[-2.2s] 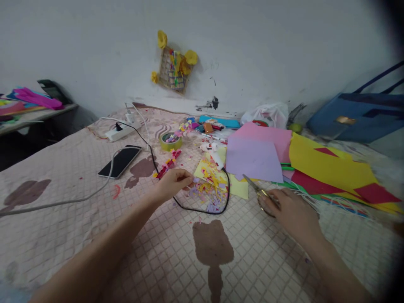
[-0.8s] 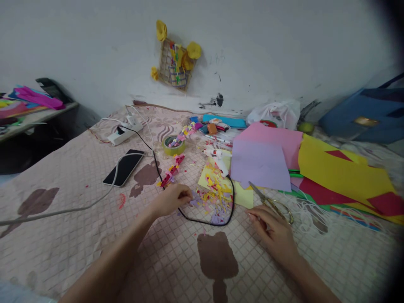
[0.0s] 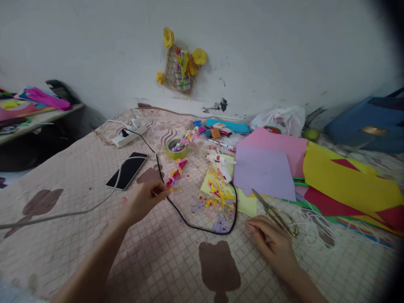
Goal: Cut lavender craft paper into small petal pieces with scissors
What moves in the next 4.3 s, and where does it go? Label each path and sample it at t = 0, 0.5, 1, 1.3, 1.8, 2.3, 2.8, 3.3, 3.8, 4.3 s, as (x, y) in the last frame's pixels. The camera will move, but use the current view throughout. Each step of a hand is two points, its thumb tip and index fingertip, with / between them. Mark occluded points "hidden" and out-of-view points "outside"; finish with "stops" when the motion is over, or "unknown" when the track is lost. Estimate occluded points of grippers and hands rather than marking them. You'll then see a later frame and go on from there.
white hot glue gun: (222, 163) (222, 163) (222, 163) (222, 163) (222, 163) (222, 163) (222, 163) (222, 162) (222, 161) (215, 177)
small lavender paper flower: (195, 207) (197, 205) (198, 209) (199, 207) (200, 202) (203, 203) (196, 204) (163, 178) (171, 172) (176, 167)
left hand: (171, 192)/(167, 196) (192, 209)/(193, 207) (194, 211)/(194, 210) (194, 211)/(194, 214) (199, 203)/(196, 207) (203, 205)/(200, 208) (193, 205)/(190, 209) (162, 179)/(160, 182) (170, 173)/(168, 176) (174, 168)/(173, 172)
right hand: (252, 229)/(246, 227) (223, 218)/(214, 217) (214, 215)/(207, 212) (213, 214)/(206, 212) (210, 208)/(205, 205) (204, 202)/(207, 206) (233, 182)/(233, 182) (225, 175)/(227, 168) (218, 169)/(224, 176) (210, 185)/(210, 185)

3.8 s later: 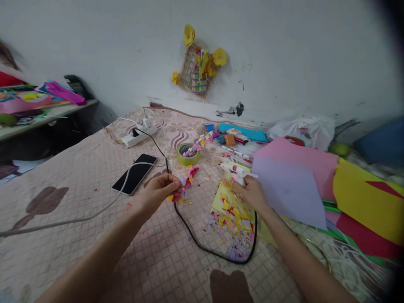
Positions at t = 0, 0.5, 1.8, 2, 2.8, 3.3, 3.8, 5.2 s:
white hot glue gun: (237, 172) (232, 191) (226, 194) (229, 189) (241, 179) (241, 179) stops
left hand: (182, 183)/(179, 185) (188, 178)/(186, 182) (189, 179)/(186, 182) (181, 178)/(179, 181) (180, 187)/(179, 190) (181, 189)/(181, 194) (184, 191)/(182, 194) (178, 187)/(180, 188)
right hand: (234, 181)/(240, 190) (228, 203)/(227, 202) (223, 209)/(226, 214) (226, 202)/(225, 202) (238, 187)/(239, 184) (243, 188)/(240, 184) (243, 187)/(240, 185) (221, 211)/(214, 201)

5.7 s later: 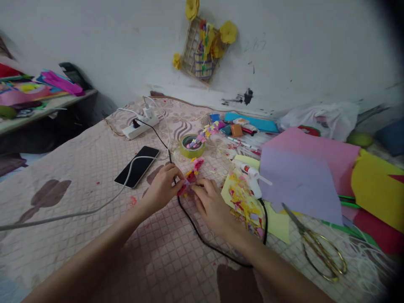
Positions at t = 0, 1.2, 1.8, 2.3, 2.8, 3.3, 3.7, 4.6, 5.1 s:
white hot glue gun: (251, 176) (251, 176) (251, 176) (251, 176) (251, 176) (251, 176) (251, 176) (258, 168) (261, 201)
small lavender paper flower: hidden hidden hidden (218, 221) (217, 214) (219, 216) (228, 219) (212, 188) (210, 182)
left hand: (183, 181)/(184, 183) (183, 183)/(185, 182) (181, 181)/(181, 177) (210, 223)/(214, 225) (215, 223)/(217, 225) (217, 224)/(217, 227) (230, 224)/(223, 222) (213, 192)/(208, 193) (211, 186)/(209, 188)
right hand: (198, 198)/(187, 188) (193, 200)/(184, 193) (222, 199)/(211, 184) (247, 218)/(238, 206) (246, 220)/(237, 208) (244, 222)/(235, 210) (236, 227)/(230, 214) (250, 177)/(250, 178) (255, 214)/(248, 214)

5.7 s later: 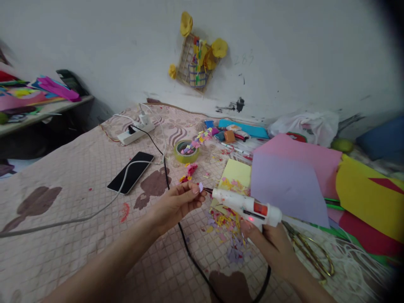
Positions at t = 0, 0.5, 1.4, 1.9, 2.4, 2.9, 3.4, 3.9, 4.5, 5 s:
white hot glue gun: (249, 206) (249, 207) (242, 177) stops
small lavender paper flower: (201, 187) (201, 187) (178, 187) stops
left hand: (201, 191)/(198, 192) (200, 192)/(198, 193) (176, 187)/(176, 189) (175, 187)/(177, 191) (175, 189)/(176, 191) (176, 189)/(177, 192) stops
right hand: (242, 222)/(236, 223) (242, 222)/(232, 220) (249, 189)/(251, 185) (193, 196)/(187, 190) (185, 190)/(183, 191) stops

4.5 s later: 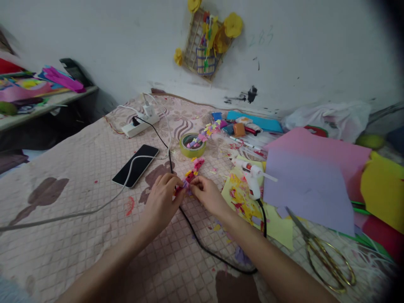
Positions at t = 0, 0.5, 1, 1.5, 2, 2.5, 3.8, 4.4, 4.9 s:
gold-handled scissors: (316, 243) (316, 243) (316, 243) (316, 243) (316, 243) (316, 243) (322, 248) (371, 276) (380, 288)
lavender paper strip: hidden hidden hidden hidden hidden hidden hidden (297, 209) (286, 212)
left hand: (183, 190)/(185, 188) (182, 188)/(185, 189) (182, 189)/(184, 190) (170, 191)/(168, 186) (188, 227)/(177, 241) (240, 262)/(237, 259) outside outside outside
right hand: (190, 186)/(189, 188) (190, 186)/(189, 187) (190, 186)/(189, 187) (197, 184)/(195, 185) (292, 223)/(285, 221) (345, 245)/(337, 261) (325, 252)/(328, 251) (360, 257)/(364, 251) (290, 224)/(287, 218)

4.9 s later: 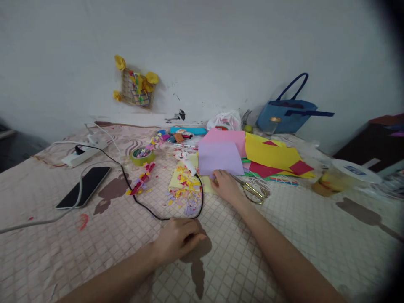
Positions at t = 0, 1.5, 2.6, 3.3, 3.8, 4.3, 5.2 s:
gold-handled scissors: (249, 188) (249, 188) hidden (198, 192) (197, 195) (187, 209) (185, 211)
lavender paper strip: (213, 177) (197, 192) (183, 191) (184, 191) (179, 192) (171, 185) (171, 186)
left hand: (203, 237)/(196, 244) (191, 204)/(193, 201) (182, 193)/(181, 197) (182, 192)/(183, 200) (178, 189)/(177, 196) (169, 184)/(168, 191) (170, 185)/(169, 191)
right hand: (214, 182)/(212, 179) (198, 194)/(203, 200) unknown

